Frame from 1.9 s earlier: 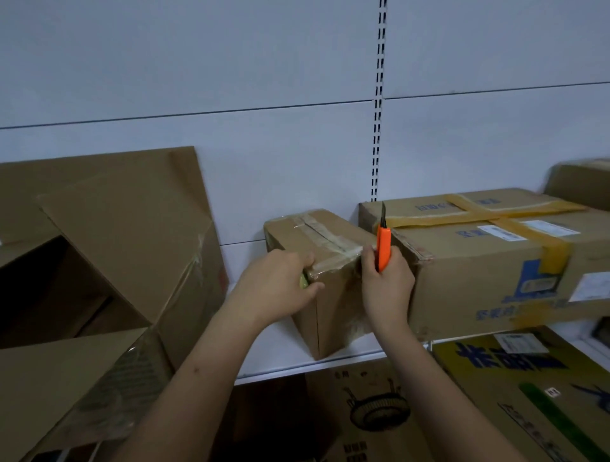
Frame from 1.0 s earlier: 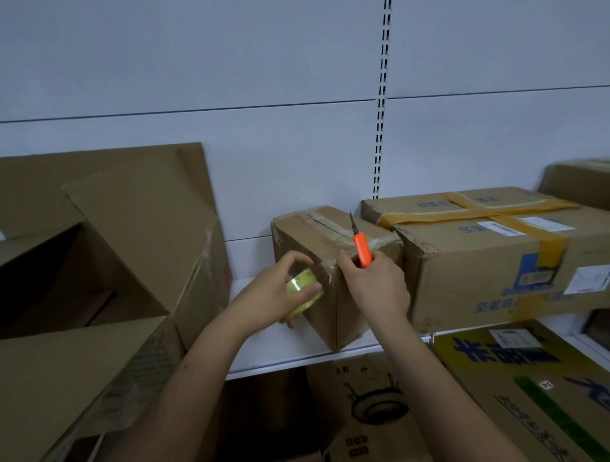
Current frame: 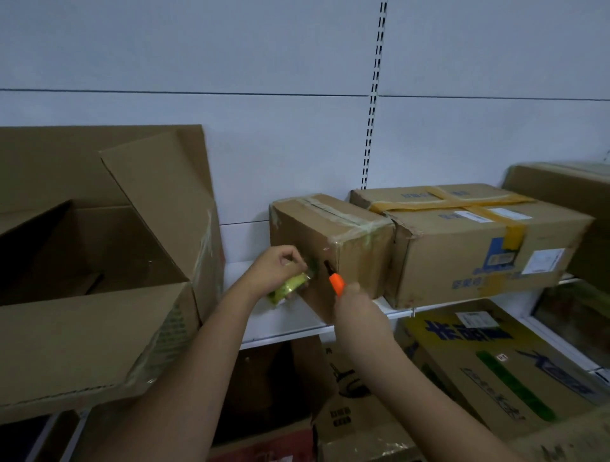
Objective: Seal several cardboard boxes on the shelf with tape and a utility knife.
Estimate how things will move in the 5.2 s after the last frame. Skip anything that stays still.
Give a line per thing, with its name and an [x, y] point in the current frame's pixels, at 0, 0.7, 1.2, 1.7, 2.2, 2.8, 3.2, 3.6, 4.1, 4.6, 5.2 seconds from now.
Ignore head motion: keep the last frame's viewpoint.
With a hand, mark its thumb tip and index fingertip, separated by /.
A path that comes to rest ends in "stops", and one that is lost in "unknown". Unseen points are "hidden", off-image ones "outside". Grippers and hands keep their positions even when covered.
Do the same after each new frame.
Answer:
small brown cardboard box: [332, 252] [321, 256] [319, 256] [294, 257] [336, 254] [347, 241] stops
large cardboard box with green leaf print: [105, 276] [105, 276] [105, 276] [105, 276] [105, 276] [105, 276] [50, 305] [23, 306] [93, 298] [87, 308] [111, 295]
yellow-green roll of clear tape: [289, 288] [293, 301] [308, 267] [270, 275] [315, 278] [174, 439] outside outside [44, 245] [31, 241] [107, 192]
orange utility knife: [335, 282] [328, 238] [361, 226] [357, 259] [387, 254] [266, 282] [177, 270] [203, 285] [229, 194] [204, 191] [276, 284]
left hand: [306, 265]/[303, 269] [294, 273]/[294, 282] [316, 249]/[312, 257] [251, 256]/[254, 260] [299, 254]/[305, 260] [174, 364]/[177, 404] outside outside [38, 214]/[63, 235] [7, 211]/[50, 219] [105, 165]/[131, 175]
right hand: [340, 295]/[346, 294] [314, 246]/[326, 247] [358, 233]/[356, 225] [341, 259]/[339, 243] [383, 261]/[404, 233] [240, 279]/[240, 274] [137, 269]/[181, 290] [178, 244]/[183, 273] [212, 179]/[219, 194] [180, 189]/[195, 207] [266, 277]/[271, 258]

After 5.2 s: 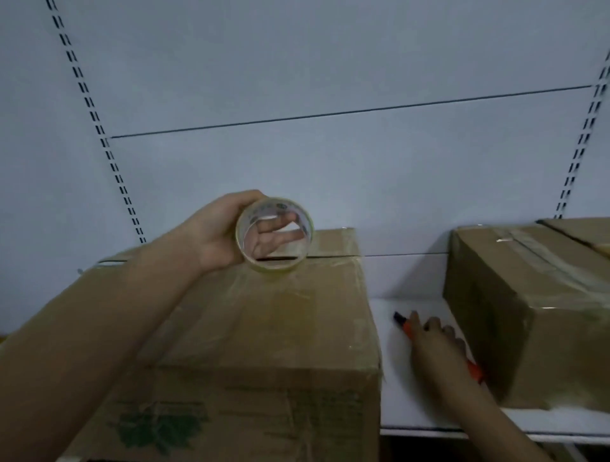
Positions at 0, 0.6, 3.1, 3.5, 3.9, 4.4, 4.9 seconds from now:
yellow-green roll of clear tape: [274, 235] [290, 244] hidden [266, 243] [255, 240] [18, 278] [23, 310]
left hand: [275, 205]/[297, 215] [329, 230]/[322, 239] unknown
right hand: [419, 332]/[422, 306] [377, 225]/[367, 241] [359, 279]/[378, 294] unknown

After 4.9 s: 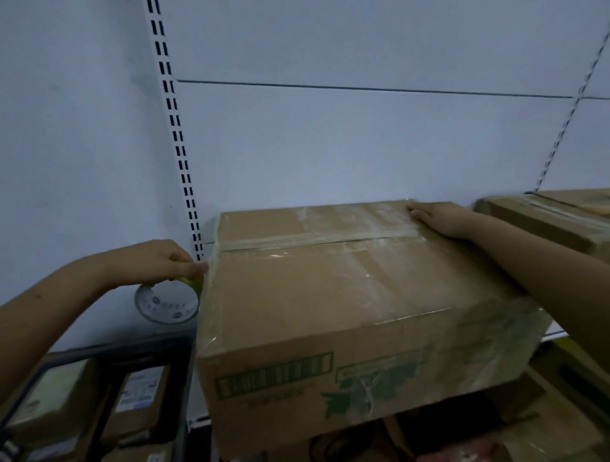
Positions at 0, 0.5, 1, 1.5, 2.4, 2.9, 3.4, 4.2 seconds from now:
yellow-green roll of clear tape: [170, 296] [179, 302] [189, 307] [180, 309] hidden hidden [201, 308] [176, 342]
orange utility knife: [490, 291] [490, 291] [490, 291] [490, 291] [490, 291] [482, 273] [433, 171] [246, 283]
left hand: [211, 262]/[174, 280] [209, 275]/[191, 290] [222, 268]/[207, 289] [214, 266]/[214, 263] [535, 257]/[483, 229] [536, 253]/[484, 230] [296, 195]/[289, 181] [221, 312]/[231, 309]
right hand: [413, 210]/[409, 204] [414, 211]/[412, 207] [230, 240]/[240, 220] [197, 255]/[213, 211] [530, 266]/[520, 254] [492, 276]/[490, 273] [431, 179]/[434, 186] [222, 301]/[250, 294]

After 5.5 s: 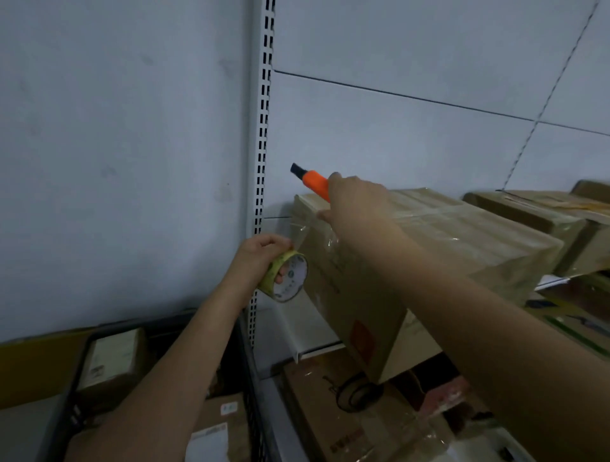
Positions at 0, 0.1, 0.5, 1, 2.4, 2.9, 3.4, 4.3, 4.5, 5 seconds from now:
large cardboard box with green leaf print: [415, 276] [415, 276] [415, 276] [415, 276] [398, 300] [465, 304] [498, 286] [476, 289] stops
yellow-green roll of clear tape: [284, 276] [288, 281] [295, 283] [299, 235] [306, 220] [565, 362] [602, 321] outside outside outside
orange utility knife: [318, 185] [316, 209] [369, 181] [507, 240] [576, 290] outside outside outside outside outside
left hand: [290, 242]/[291, 250] [294, 246]/[295, 254] [305, 241]/[305, 251] [306, 200]/[304, 208] [309, 218]/[298, 221] [549, 358]/[499, 311] [572, 321]/[554, 281] outside outside outside
right hand: [331, 209]/[339, 195] [335, 221]/[334, 210] [333, 197]/[354, 207] [450, 236]/[517, 236] [523, 290]/[539, 280] [600, 269]/[586, 259] outside outside outside outside

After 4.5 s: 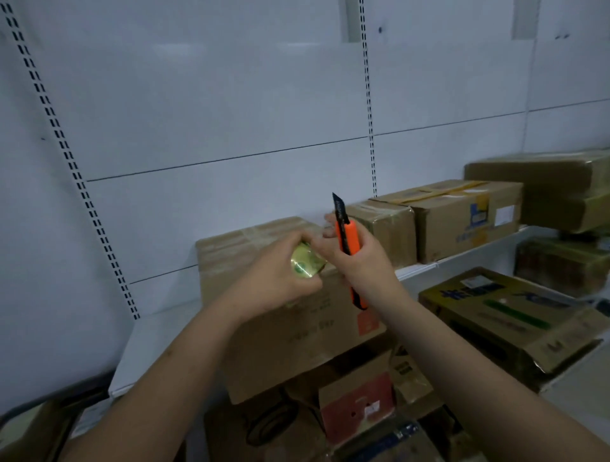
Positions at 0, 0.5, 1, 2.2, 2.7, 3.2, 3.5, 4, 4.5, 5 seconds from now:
large cardboard box with green leaf print: [291, 305] [291, 305] [291, 305] [291, 305] [295, 295] [297, 286] [298, 288] [285, 288] stops
yellow-green roll of clear tape: [306, 261] [333, 277] [173, 339] hidden hidden [197, 329] [191, 336] [192, 335] [190, 340] [174, 301]
orange utility knife: [350, 248] [386, 257] [440, 253] [386, 249] [374, 236] [281, 282] [284, 285] [227, 324] [220, 376] [229, 322]
left hand: [320, 278]/[323, 249] [358, 276]/[341, 234] [199, 332]/[169, 342] [197, 323]/[217, 289] [213, 319]/[210, 282] [212, 321]/[205, 285] [202, 335]/[211, 308] [209, 331]/[210, 321] [203, 335]/[204, 330] [183, 285]/[180, 289]
right hand: [311, 237]/[321, 226] [355, 252]/[362, 258] [410, 242]/[417, 246] [377, 244]/[380, 261] [368, 239]/[380, 248] [270, 283]/[278, 271] [270, 283]/[278, 276] [214, 325]/[228, 327] [219, 391]/[206, 401] [206, 320]/[232, 303]

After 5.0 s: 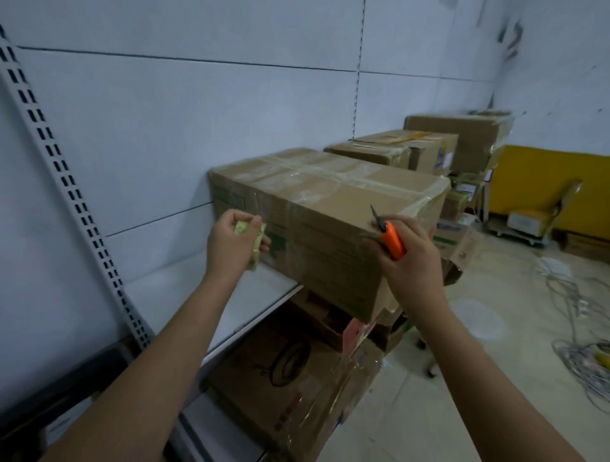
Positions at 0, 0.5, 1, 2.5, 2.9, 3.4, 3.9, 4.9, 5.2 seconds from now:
large cardboard box with green leaf print: [324, 219] [323, 226] [305, 237] [331, 230] [334, 232] [333, 244] [350, 245] [452, 239] [452, 239]
yellow-green roll of clear tape: [250, 238] [180, 177] [161, 187] [419, 244] [225, 215] [213, 270] [302, 297] [471, 215] [393, 279]
orange utility knife: [392, 240] [420, 252] [461, 255] [417, 216] [433, 230] [433, 235] [408, 182] [491, 189] [505, 193]
left hand: [260, 218]/[256, 223] [196, 174]/[173, 167] [191, 190]/[156, 184] [437, 242]/[419, 232] [251, 210]/[211, 202] [231, 230]/[199, 234] [326, 278]/[310, 274] [501, 223]/[459, 140] [444, 269]/[367, 227]
right hand: [364, 242]/[373, 224] [390, 253]/[388, 237] [421, 251]/[415, 244] [405, 194]/[401, 197] [417, 209]/[409, 202] [414, 220]/[404, 215] [392, 186]/[373, 183] [464, 174]/[477, 179] [481, 181]/[477, 184]

